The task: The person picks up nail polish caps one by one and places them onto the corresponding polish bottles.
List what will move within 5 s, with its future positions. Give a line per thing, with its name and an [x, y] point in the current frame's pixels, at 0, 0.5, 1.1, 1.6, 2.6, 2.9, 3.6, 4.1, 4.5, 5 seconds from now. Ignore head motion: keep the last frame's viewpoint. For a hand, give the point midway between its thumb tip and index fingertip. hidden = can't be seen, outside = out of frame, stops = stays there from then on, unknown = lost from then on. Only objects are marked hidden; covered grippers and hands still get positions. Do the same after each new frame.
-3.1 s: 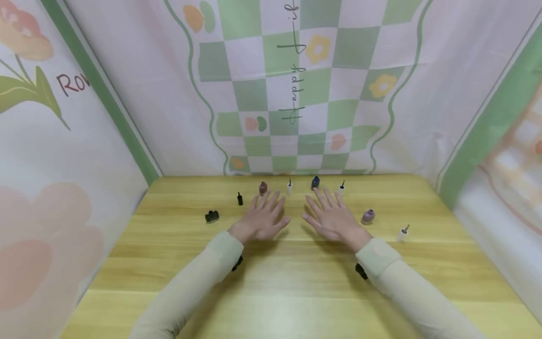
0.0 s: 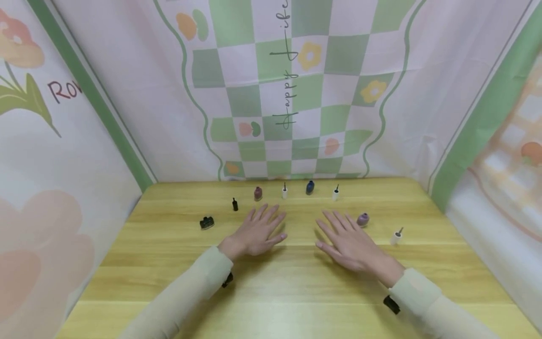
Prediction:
left hand: [297, 223] [297, 224] [296, 223] [300, 221] [320, 215] [327, 214] [347, 213] [360, 215] [365, 218] [372, 219]
right hand: [329, 231] [334, 237] [340, 240] [350, 244] [398, 239] [415, 237] [413, 234] [409, 235] stops

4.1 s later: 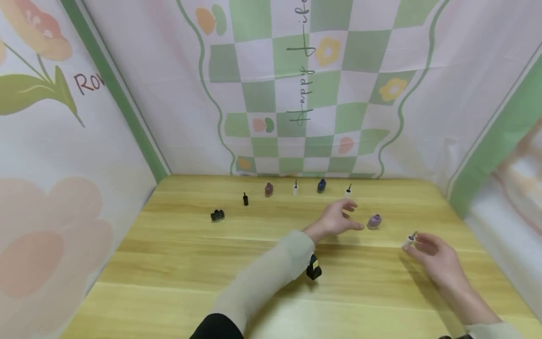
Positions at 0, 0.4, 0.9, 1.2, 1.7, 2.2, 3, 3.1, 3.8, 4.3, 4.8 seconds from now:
purple nail polish bottle: [374, 221] [374, 221] [374, 221] [374, 221] [375, 221] [375, 220] [375, 220] [375, 220] [372, 220] [365, 221] [359, 222]
left hand: [372, 216] [377, 220] [384, 221] [385, 220] [387, 222] [390, 224] [391, 225] [390, 225] [388, 224] [380, 226] [373, 226]

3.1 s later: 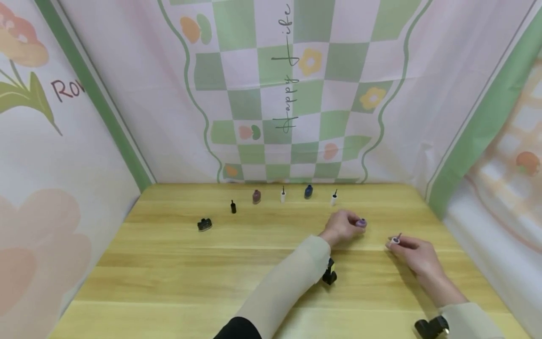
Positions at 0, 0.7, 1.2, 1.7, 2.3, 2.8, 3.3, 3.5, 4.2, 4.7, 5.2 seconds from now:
purple nail polish bottle: [361, 223] [358, 224] [351, 225] [345, 226] [337, 223] [331, 222] [324, 221] [321, 221] [308, 219] [298, 217] [289, 216]
white nail polish brush cap: [394, 242] [394, 242] [394, 242] [394, 242] [379, 237] [372, 233] [368, 231] [365, 230] [358, 228] [349, 223] [340, 220]
left hand: [375, 228] [373, 227] [366, 229] [359, 230] [351, 227] [346, 225] [340, 224] [337, 225] [324, 222] [313, 220] [304, 219]
right hand: [401, 241] [401, 240] [400, 242] [400, 241] [383, 236] [378, 234] [373, 232] [370, 231] [363, 228] [354, 225] [346, 221]

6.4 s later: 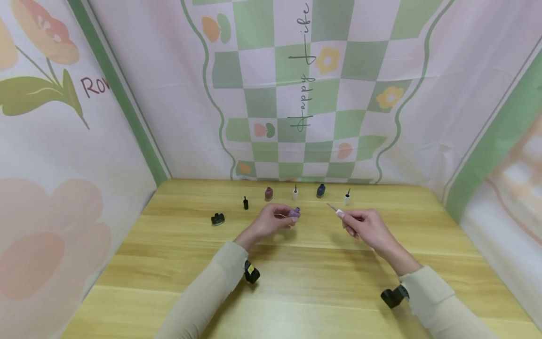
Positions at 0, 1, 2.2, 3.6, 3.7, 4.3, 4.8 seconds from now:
white nail polish brush cap: [340, 214] [333, 210] [321, 206] [317, 208] [317, 208] [314, 210] [312, 211]
right hand: [351, 219] [343, 210] [332, 205] [328, 208] [327, 208] [324, 209] [323, 211]

